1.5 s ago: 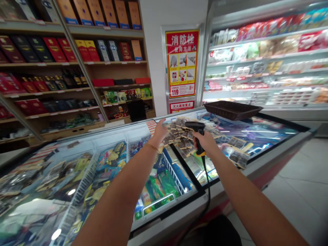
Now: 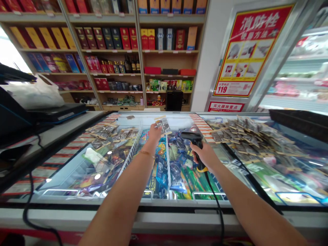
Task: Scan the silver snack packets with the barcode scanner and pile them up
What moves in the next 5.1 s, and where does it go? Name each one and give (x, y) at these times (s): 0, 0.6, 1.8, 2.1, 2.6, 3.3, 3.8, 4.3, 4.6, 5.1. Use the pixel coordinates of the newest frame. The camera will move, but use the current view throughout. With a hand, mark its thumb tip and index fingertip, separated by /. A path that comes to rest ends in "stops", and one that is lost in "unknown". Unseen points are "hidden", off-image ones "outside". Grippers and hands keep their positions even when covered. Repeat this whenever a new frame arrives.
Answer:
black and yellow barcode scanner: (195, 142) (191, 145) (195, 141) (224, 130) (313, 133) (224, 129) (195, 137) (195, 139) (196, 138) (191, 142)
silver snack packet: (163, 126) (167, 129) (166, 127) (179, 122) (248, 113) hidden hidden hidden hidden hidden
left hand: (161, 126)/(159, 124) (167, 131)/(165, 128) (167, 132)/(164, 127) (180, 126)/(174, 120) (250, 116)/(242, 108) (172, 125)/(169, 119) (126, 132)/(121, 132) unknown
right hand: (189, 144)/(192, 146) (184, 150)/(189, 151) (190, 145)/(193, 146) (216, 133)/(221, 136) (295, 131)/(304, 136) (216, 130)/(221, 133) (189, 139)/(192, 140) (188, 141)/(192, 143) (189, 140)/(193, 142) (185, 145)/(189, 146)

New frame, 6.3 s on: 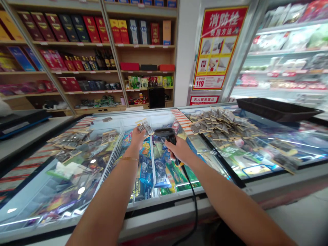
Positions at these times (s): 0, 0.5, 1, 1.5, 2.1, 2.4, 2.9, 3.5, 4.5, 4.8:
black and yellow barcode scanner: (169, 138) (219, 124) (270, 120) (229, 120) (172, 131) (172, 135) (170, 137) (165, 142) (186, 127) (228, 117)
silver snack packet: (145, 127) (169, 117) (225, 109) hidden hidden hidden hidden hidden hidden hidden
silver snack packet: hidden hidden hidden hidden hidden (100, 141) (135, 125) (141, 128) (147, 124) (180, 112)
left hand: (147, 129)/(144, 127) (170, 117)/(165, 114) (225, 108)/(221, 100) (180, 115)/(179, 108) (114, 134)/(105, 134) (117, 137)/(106, 136) (138, 126)/(135, 127) (143, 132)/(142, 129) (150, 128)/(146, 127) (184, 117)/(179, 113)
right hand: (164, 143)/(168, 144) (212, 127)/(216, 129) (257, 121)/(264, 124) (221, 122)/(226, 123) (166, 134)/(171, 135) (165, 138)/(171, 140) (165, 141)/(169, 142) (160, 148)/(165, 149) (180, 130)/(184, 132) (218, 119)/(224, 122)

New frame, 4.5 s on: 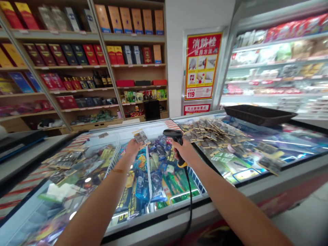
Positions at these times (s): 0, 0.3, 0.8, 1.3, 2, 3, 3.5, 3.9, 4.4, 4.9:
black and yellow barcode scanner: (176, 139) (211, 128) (240, 122) (202, 128) (169, 144) (168, 144) (166, 146) (163, 148) (160, 152) (160, 151)
silver snack packet: (141, 138) (171, 125) (203, 117) hidden hidden hidden hidden hidden hidden hidden
silver snack packet: hidden hidden hidden hidden hidden hidden (121, 143) (143, 141) (141, 141) (140, 140)
left hand: (145, 142)/(141, 140) (175, 129)/(170, 126) (208, 118)/(200, 112) (166, 131)/(163, 126) (73, 149)/(55, 154) unknown
right hand: (170, 142)/(174, 144) (203, 129)/(208, 132) (231, 123)/(236, 125) (195, 130)/(199, 131) (162, 147)/(167, 148) (161, 147)/(166, 149) (160, 149)/(165, 150) (158, 152)/(162, 152) (155, 157)/(160, 158) (157, 157)/(160, 158)

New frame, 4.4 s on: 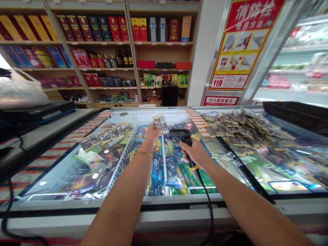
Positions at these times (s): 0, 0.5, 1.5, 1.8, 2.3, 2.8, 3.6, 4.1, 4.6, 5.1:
black and yellow barcode scanner: (184, 138) (184, 137) (270, 120) (286, 121) (223, 122) (187, 132) (185, 136) (182, 137) (183, 137) (205, 129)
silver snack packet: (161, 124) (160, 123) (213, 111) (236, 111) hidden hidden hidden hidden hidden hidden
silver snack packet: hidden hidden hidden hidden hidden hidden (160, 124) (159, 124) (163, 123) (167, 122)
left hand: (163, 127)/(160, 124) (163, 127)/(160, 124) (215, 113)/(208, 109) (237, 108)/(234, 104) (180, 119)/(177, 115) (116, 132)/(106, 134) (160, 125)/(155, 122) (159, 126)/(154, 122) unknown
right hand: (178, 143)/(182, 145) (180, 143)/(183, 145) (257, 121)/(263, 125) (272, 122)/(279, 125) (215, 124)/(220, 126) (180, 133)/(185, 135) (179, 139)/(183, 141) (177, 142)/(181, 143) (178, 141)/(181, 144) (198, 131)/(202, 134)

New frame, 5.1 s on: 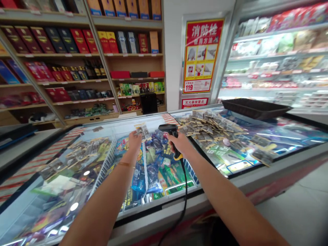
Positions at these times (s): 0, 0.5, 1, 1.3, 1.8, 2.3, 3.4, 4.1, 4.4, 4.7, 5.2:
black and yellow barcode scanner: (172, 133) (226, 118) (220, 116) (188, 123) (166, 138) (165, 139) (160, 145) (161, 144) (170, 137) (204, 125) (240, 117)
silver snack packet: (142, 131) (189, 109) hidden hidden hidden hidden hidden hidden hidden hidden hidden
silver snack packet: hidden hidden hidden hidden hidden (115, 134) (140, 134) (141, 135) (153, 128) (165, 121) (207, 110)
left hand: (142, 134)/(138, 131) (190, 110)/(188, 108) (186, 111)/(183, 107) (149, 124)/(146, 120) (102, 147)/(94, 146) (120, 131)/(114, 132) (141, 134)/(139, 134) (142, 134)/(139, 134) unknown
right hand: (166, 136)/(170, 138) (219, 119)/(223, 121) (213, 118)/(217, 119) (183, 125)/(186, 126) (159, 140)/(164, 141) (158, 143)/(163, 143) (157, 149)/(160, 150) (157, 149)/(161, 150) (165, 140)/(168, 141) (197, 128)/(201, 129) (231, 117)/(236, 119)

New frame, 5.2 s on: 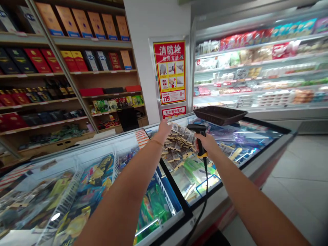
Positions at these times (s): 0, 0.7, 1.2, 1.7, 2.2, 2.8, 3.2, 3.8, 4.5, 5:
black and yellow barcode scanner: (199, 133) (157, 145) (125, 169) (124, 170) (119, 176) (114, 184) (113, 182) (111, 183) (128, 164) (202, 141)
silver snack packet: hidden hidden hidden hidden (99, 168) (99, 169) (99, 168) (98, 170) (101, 166) (168, 136)
left hand: (173, 125)/(169, 120) (125, 150)/(122, 145) (44, 189)/(45, 184) unknown
right hand: (192, 134)/(197, 136) (152, 147)/(155, 148) (119, 173)/(124, 173) (117, 177)/(123, 176) (113, 183)/(118, 182) (109, 192)/(114, 191) (108, 191)/(113, 191) (107, 192)/(112, 194) (122, 170)/(127, 171) (194, 144)/(199, 146)

